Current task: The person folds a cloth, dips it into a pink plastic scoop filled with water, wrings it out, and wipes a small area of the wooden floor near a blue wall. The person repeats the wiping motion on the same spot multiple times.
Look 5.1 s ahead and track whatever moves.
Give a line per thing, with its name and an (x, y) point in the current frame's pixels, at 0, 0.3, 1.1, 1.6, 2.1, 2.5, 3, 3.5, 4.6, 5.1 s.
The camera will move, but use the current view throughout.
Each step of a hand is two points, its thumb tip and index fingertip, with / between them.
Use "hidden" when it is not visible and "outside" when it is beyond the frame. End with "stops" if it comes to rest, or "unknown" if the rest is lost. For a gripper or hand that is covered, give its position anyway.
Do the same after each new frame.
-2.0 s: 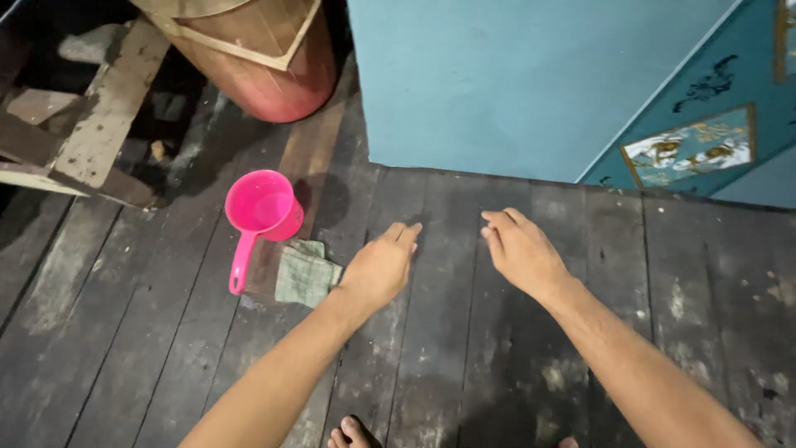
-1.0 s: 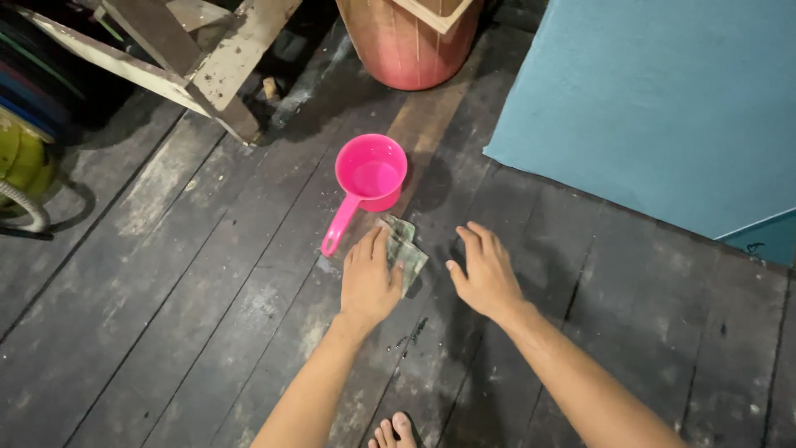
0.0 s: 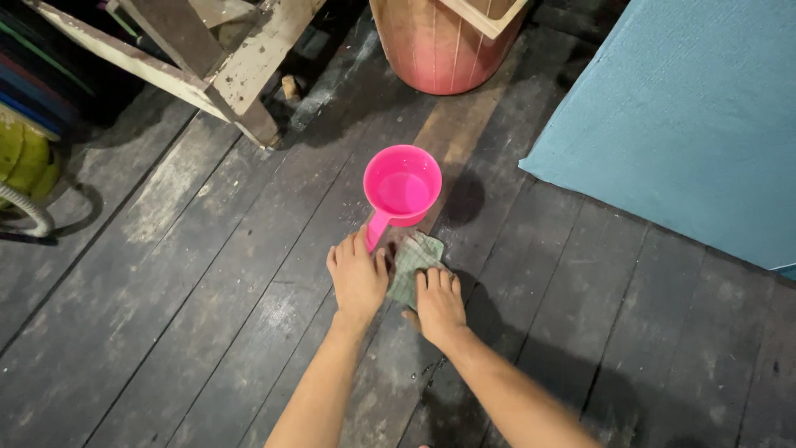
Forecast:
pink plastic scoop: (402, 187) (402, 188) (403, 192) (435, 232) (466, 265) (460, 266) (478, 276) stops
green checked cloth: (413, 264) (419, 262) (432, 254) (501, 271) (552, 291) (562, 292) (538, 300) (514, 288) (540, 307) (557, 285)
left hand: (382, 252)/(364, 230) (382, 238)/(367, 224) (389, 238)/(378, 228) (414, 280)/(400, 268) (446, 319)/(433, 304) (446, 325)/(433, 309) (517, 295)/(486, 255) (484, 276)/(455, 251) (484, 274)/(483, 244) (556, 269)/(546, 248)
right hand: (404, 314)/(422, 277) (429, 292)/(431, 286) (443, 280)/(434, 268) (510, 265)/(523, 270) (576, 299)/(588, 274) (594, 300)/(610, 270) (570, 300)/(574, 263) (540, 262)/(545, 248) (577, 296)/(558, 281) (557, 322)/(579, 304)

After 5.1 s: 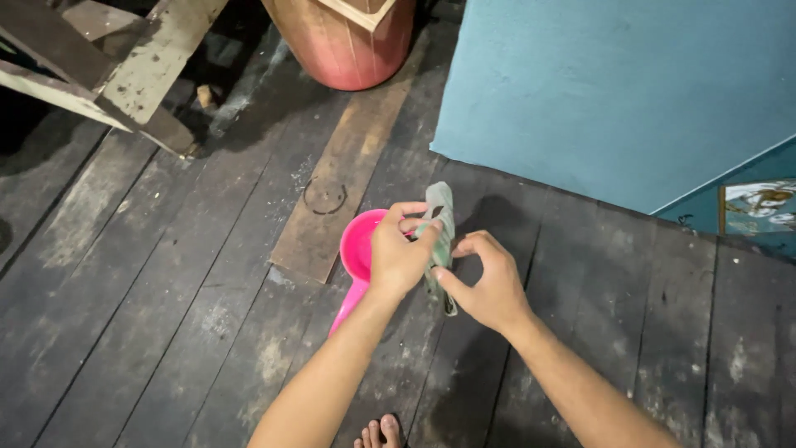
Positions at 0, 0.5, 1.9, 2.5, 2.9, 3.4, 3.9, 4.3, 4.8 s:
green checked cloth: (440, 243) (505, 238) (516, 272) (511, 267) (532, 245) (533, 236) (562, 229) (542, 239) (541, 243)
left hand: (433, 227)/(426, 211) (519, 275)/(499, 228) (511, 236)/(505, 243) (512, 247)/(501, 244) (457, 210)/(457, 213) (440, 205)/(438, 207) (522, 247)/(518, 246) (491, 229)/(491, 225) (445, 219)/(450, 213)
right hand: (437, 273)/(455, 255) (510, 224)/(514, 224) (524, 258)/(538, 242) (540, 255)/(535, 252) (623, 247)/(619, 242) (661, 244)/(659, 241) (540, 257)/(551, 245) (589, 237)/(590, 234) (648, 274)/(642, 263)

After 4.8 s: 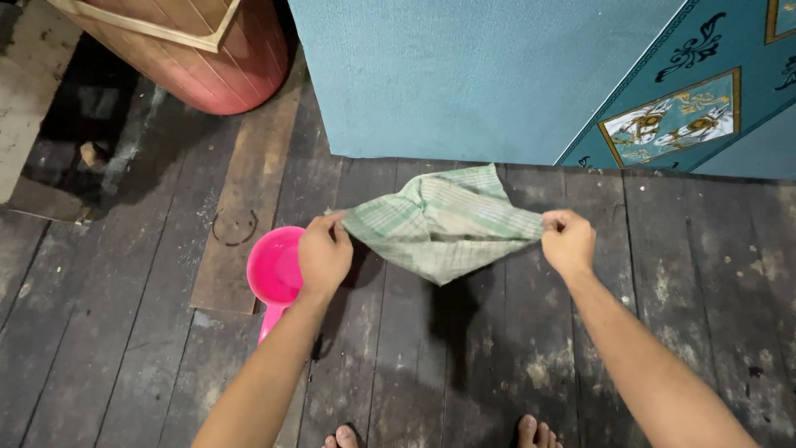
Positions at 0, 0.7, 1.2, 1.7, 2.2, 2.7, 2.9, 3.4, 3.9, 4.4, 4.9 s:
green checked cloth: (442, 224) (447, 179) (447, 188) (417, 208) (405, 213) (397, 212) (396, 213) (395, 213) (397, 211) (418, 225) (442, 214)
left hand: (337, 225)/(344, 217) (285, 141)/(290, 141) (331, 170)/(333, 179) (426, 250)/(426, 245) (428, 240)/(422, 238) (428, 245)/(423, 236) (431, 244)/(427, 236) (436, 249)/(428, 239) (414, 254)/(427, 248) (403, 233)/(407, 219) (384, 182)/(386, 185)
right hand: (551, 227)/(544, 218) (620, 130)/(616, 131) (589, 144)/(578, 151) (467, 235)/(464, 231) (443, 244)/(448, 232) (443, 248)/(450, 233) (438, 250)/(440, 236) (444, 251)/(444, 239) (448, 261)/(443, 247) (467, 279)/(457, 272) (520, 230)/(513, 229)

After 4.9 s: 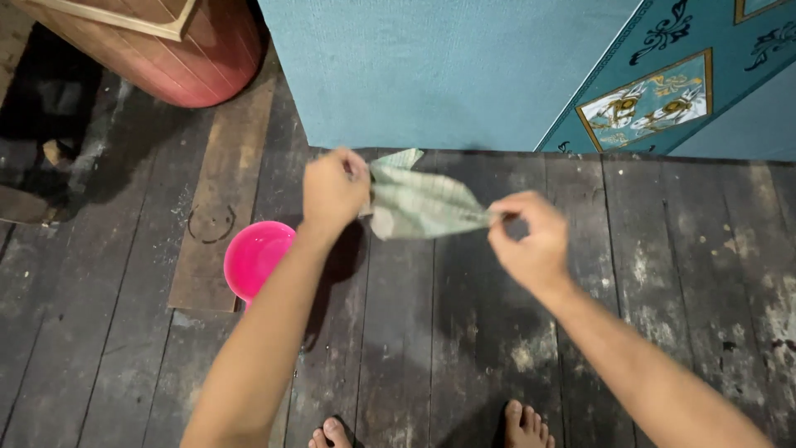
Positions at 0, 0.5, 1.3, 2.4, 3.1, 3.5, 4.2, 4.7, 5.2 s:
green checked cloth: (417, 202) (439, 170) (427, 163) (404, 153) (415, 205) (402, 285) (389, 270) (372, 244) (379, 247)
left hand: (358, 171)/(361, 174) (359, 144)/(363, 140) (347, 120)/(335, 126) (290, 81)/(278, 81) (315, 223)/(313, 235) (374, 380)/(384, 366) (368, 324)/(364, 314) (357, 287)/(340, 279) (361, 303)/(358, 306)
right hand: (494, 215)/(487, 214) (554, 134)/(560, 123) (543, 111)/(554, 102) (547, 69)/(552, 57) (527, 204)/(519, 192) (502, 352)/(492, 350) (449, 271)/(444, 267) (415, 244)/(424, 223) (437, 272)/(449, 272)

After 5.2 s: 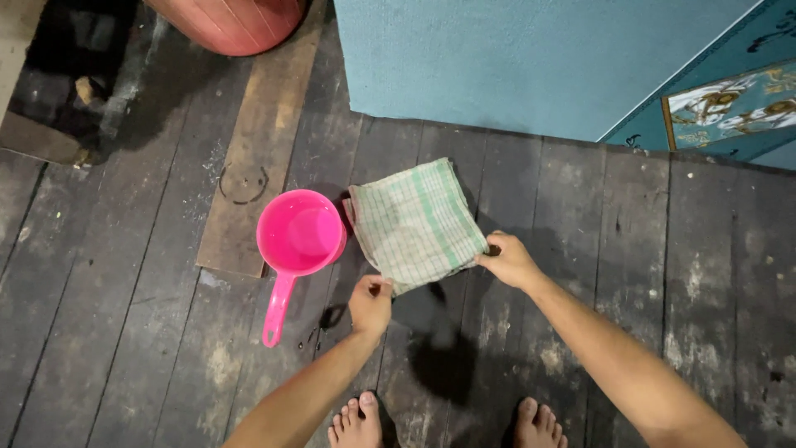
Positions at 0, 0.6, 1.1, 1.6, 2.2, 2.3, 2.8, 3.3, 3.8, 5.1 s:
green checked cloth: (414, 225) (427, 257) (420, 261) (421, 261) (419, 283) (418, 288) (423, 300) (411, 312) (402, 299) (403, 293)
left hand: (389, 281)/(385, 284) (392, 300)/(385, 309) (370, 302)/(369, 305) (394, 274)/(382, 249) (389, 344)/(404, 317) (395, 360)/(405, 339) (364, 408)/(366, 404) (391, 239)/(383, 217) (373, 188)/(373, 170) (371, 181)/(372, 176)
right hand: (474, 259)/(486, 260) (469, 300)/(483, 296) (468, 220)/(463, 198) (464, 233)/(461, 228) (454, 233)/(463, 248) (446, 224)/(458, 233) (496, 206)/(499, 207) (477, 212)/(482, 203) (472, 210)/(469, 206) (467, 194)/(465, 189)

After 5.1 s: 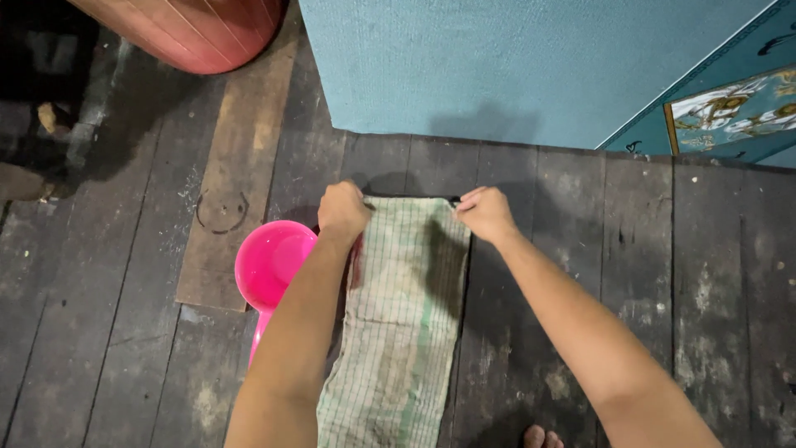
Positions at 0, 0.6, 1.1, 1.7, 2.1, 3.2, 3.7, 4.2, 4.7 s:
green checked cloth: (398, 320) (414, 280) stops
left hand: (357, 209)/(358, 203) (390, 175)/(373, 141) (357, 336)/(357, 326) (350, 317)/(349, 318) (352, 316)/(350, 319) (362, 280)/(362, 277) (364, 276)/(364, 268) (354, 271)/(348, 263) (364, 282)/(350, 282)
right hand: (461, 215)/(458, 210) (489, 174)/(504, 154) (398, 246)/(392, 233) (369, 221)/(377, 227) (364, 217)/(373, 223) (458, 294)/(461, 287) (459, 294)/(465, 291) (459, 290)/(463, 284) (464, 293)/(471, 285)

